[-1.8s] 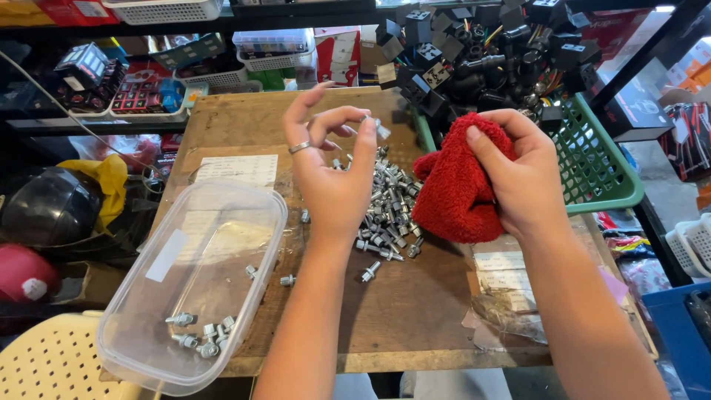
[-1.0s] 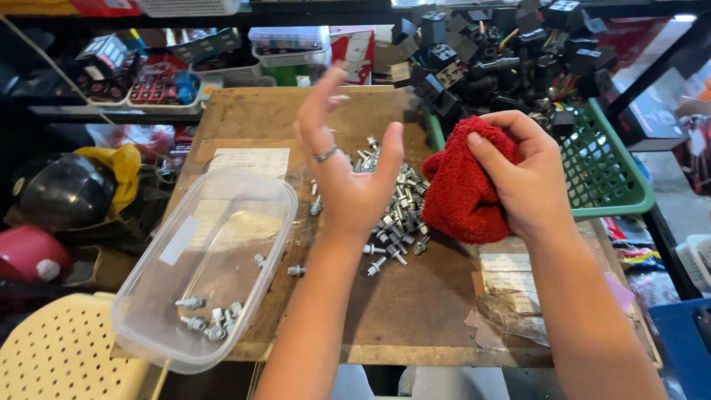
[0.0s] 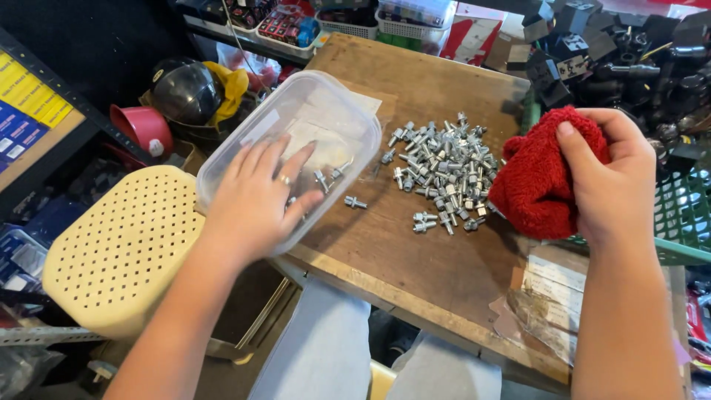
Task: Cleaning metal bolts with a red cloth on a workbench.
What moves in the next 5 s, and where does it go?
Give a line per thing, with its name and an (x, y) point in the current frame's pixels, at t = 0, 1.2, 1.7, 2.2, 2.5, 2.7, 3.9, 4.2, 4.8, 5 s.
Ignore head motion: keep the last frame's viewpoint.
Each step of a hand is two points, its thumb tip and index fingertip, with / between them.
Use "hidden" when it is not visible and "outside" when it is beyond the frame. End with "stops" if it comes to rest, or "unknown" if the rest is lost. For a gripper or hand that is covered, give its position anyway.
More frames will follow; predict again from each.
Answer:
red cloth: (542, 176) (534, 180) (537, 178) (539, 177) (537, 180) (538, 180) (530, 170) (499, 146) (502, 152) (502, 157)
clear plastic container: (291, 159) (291, 148) (300, 148) (295, 141) stops
handful of silver bolts: hidden (297, 213) (300, 204) (285, 154) (278, 168) (273, 172) (461, 129) (468, 131) (468, 137) (468, 142)
left hand: (321, 188)/(311, 144) (327, 169)/(303, 201) (332, 165)/(304, 197) (286, 114)/(289, 162) (281, 119)/(286, 170) (266, 113)/(269, 166) (465, 105)/(488, 96) (473, 106)/(507, 94) (464, 114)/(498, 98) (468, 115)/(497, 102)
right hand: (560, 124)/(565, 117) (555, 129)/(556, 124) (555, 128)/(556, 122) (556, 129)/(557, 121) (555, 131)/(556, 125) (559, 131)/(559, 124) (543, 137)/(552, 113) (480, 140)/(491, 119) (489, 144)/(497, 125) (497, 142)/(495, 133)

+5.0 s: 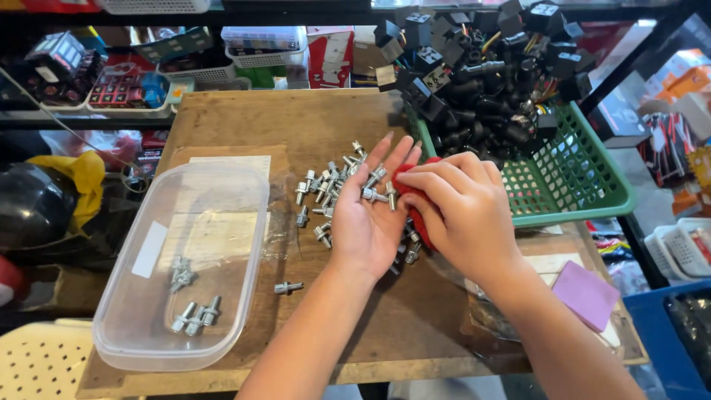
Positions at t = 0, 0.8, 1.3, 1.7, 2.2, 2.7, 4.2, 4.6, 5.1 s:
red cloth: (418, 202) (417, 194) (424, 198) (415, 200) (429, 206) (441, 208) stops
handful of silver bolts: (379, 189) (378, 190) (380, 198) (382, 200) (386, 205) (388, 205) (407, 200) (418, 196) (395, 195)
left hand: (368, 163)/(389, 140) (368, 163)/(385, 145) (372, 183)/(375, 164) (372, 184)/(400, 156) (377, 189)/(393, 163) (389, 179)/(392, 155) (400, 167)/(408, 210) (412, 175)/(405, 208) (386, 166)/(391, 193)
right hand: (408, 188)/(402, 180) (398, 192)/(403, 179) (413, 186)/(416, 167) (404, 211)/(398, 198) (410, 195)/(427, 187) (439, 175)/(441, 165) (430, 196)/(443, 188) (446, 181)/(440, 163) (420, 204)/(436, 186)

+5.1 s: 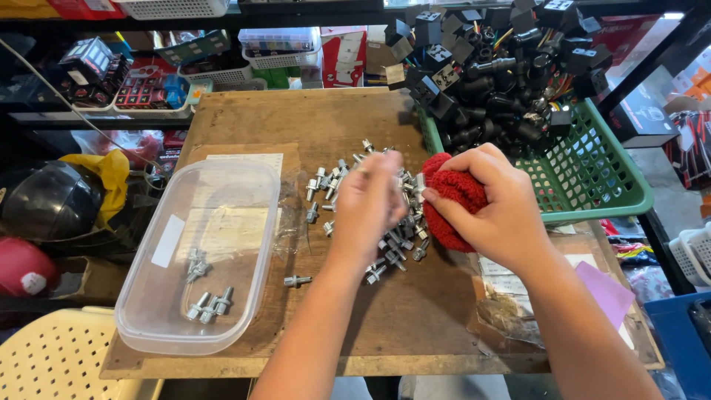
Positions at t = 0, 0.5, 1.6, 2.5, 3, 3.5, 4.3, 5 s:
red cloth: (452, 200) (453, 197) (442, 197) (449, 199) (452, 199) (460, 205) (465, 193) (460, 201)
handful of silver bolts: (402, 187) (381, 189) (401, 187) (404, 193) (412, 187) (420, 181) (417, 175) (423, 173)
left hand: (394, 159)/(398, 184) (381, 179)/(378, 149) (405, 182)/(405, 146) (397, 174)/(412, 161) (410, 164)/(411, 172) (427, 174)/(423, 163) (423, 171)/(427, 160) (423, 168)/(435, 162)
right hand: (426, 196)/(443, 178) (449, 181)/(473, 158) (430, 173)/(433, 158) (438, 173)/(458, 181) (436, 178)/(450, 174) (438, 189)/(439, 159) (477, 150)/(470, 136) (454, 167)/(451, 151)

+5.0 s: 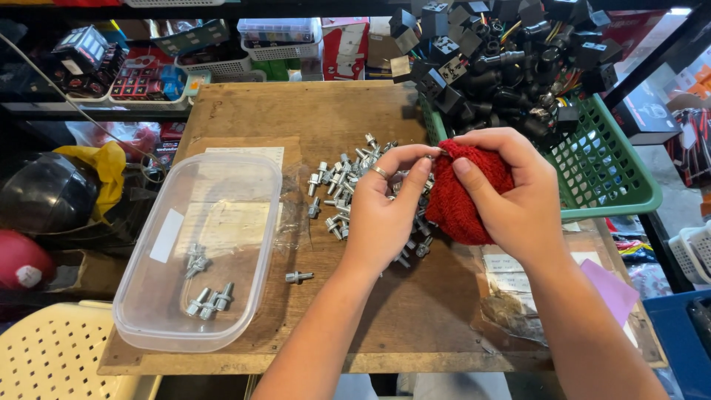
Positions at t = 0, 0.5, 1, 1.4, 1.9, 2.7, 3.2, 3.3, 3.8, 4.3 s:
red cloth: (464, 194) (462, 194) (452, 198) (451, 196) (457, 195) (452, 194) (487, 181) (487, 181) (483, 179) (470, 186)
handful of silver bolts: (427, 166) (427, 168) (419, 181) (421, 186) (429, 172) (427, 182) (392, 162) (390, 159) (381, 172) (372, 182)
left hand: (427, 160)/(439, 155) (422, 162)/(433, 154) (423, 160)/(414, 151) (416, 160)/(419, 165) (426, 162)/(435, 193) (421, 161)/(414, 214) (383, 143)/(369, 191) (381, 141)/(371, 188) (353, 134)/(358, 148) (366, 149)/(375, 139)
right hand: (459, 160)/(456, 143) (455, 163)/(453, 146) (462, 164)/(437, 148) (444, 185)/(436, 179) (441, 177)/(457, 181) (441, 182)/(447, 181) (543, 113)/(515, 123) (541, 114)/(513, 123) (531, 116)/(507, 123) (480, 164)/(498, 118)

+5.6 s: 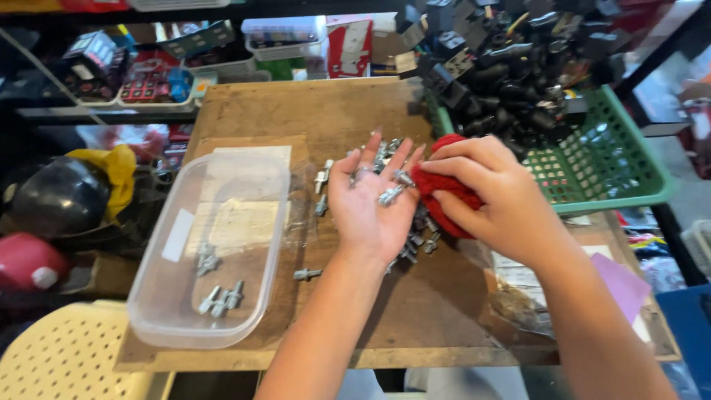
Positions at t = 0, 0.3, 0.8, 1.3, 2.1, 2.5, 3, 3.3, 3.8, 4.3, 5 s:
red cloth: (448, 189) (449, 190) (452, 188) (471, 189) (461, 191) (460, 188) (467, 188) (468, 187) (470, 193) (474, 189) (481, 195)
handful of silver bolts: (396, 188) (399, 190) (407, 180) (403, 166) (424, 177) (431, 166) (443, 160) (446, 158) (444, 160) (450, 163) (452, 160)
left hand: (363, 154)/(379, 137) (406, 185)/(393, 142) (411, 158)/(411, 135) (389, 140)/(414, 156) (421, 144)/(411, 166) (424, 145)/(423, 162) (428, 147)/(428, 154) (434, 151)/(434, 152) (440, 164)/(440, 148) (441, 154)/(442, 158) (441, 167)/(443, 147)
right hand: (438, 190)/(427, 168) (439, 189)/(429, 165) (447, 183)/(441, 155) (469, 165)/(468, 142) (439, 185)/(441, 154) (453, 172)/(452, 157) (472, 156)/(472, 151) (473, 154)/(471, 148) (458, 168)/(459, 152) (457, 170)/(469, 164) (467, 173)/(458, 154)

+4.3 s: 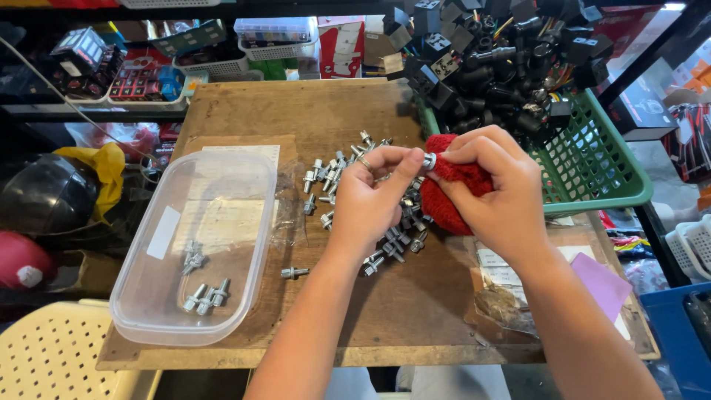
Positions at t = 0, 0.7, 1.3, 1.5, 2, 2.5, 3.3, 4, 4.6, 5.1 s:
handful of silver bolts: (428, 162) (429, 158) (429, 158) (423, 155) (422, 170) (428, 166) (436, 171) (398, 146) (418, 164) (379, 167)
left hand: (418, 153)/(421, 157) (419, 166)/(421, 146) (415, 162)/(419, 157) (408, 157)/(412, 155) (421, 163)/(419, 167) (426, 168)/(422, 160) (440, 177)/(418, 167) (405, 151)/(404, 140) (417, 165)/(425, 154) (392, 173)/(384, 143)
right hand: (435, 169)/(446, 163) (445, 171)/(436, 153) (451, 156)/(441, 155) (457, 150)/(449, 139) (439, 165)/(437, 169) (440, 167)/(443, 166) (454, 149)/(453, 176) (468, 140)/(459, 130) (432, 172)/(426, 142) (482, 132)/(484, 122)

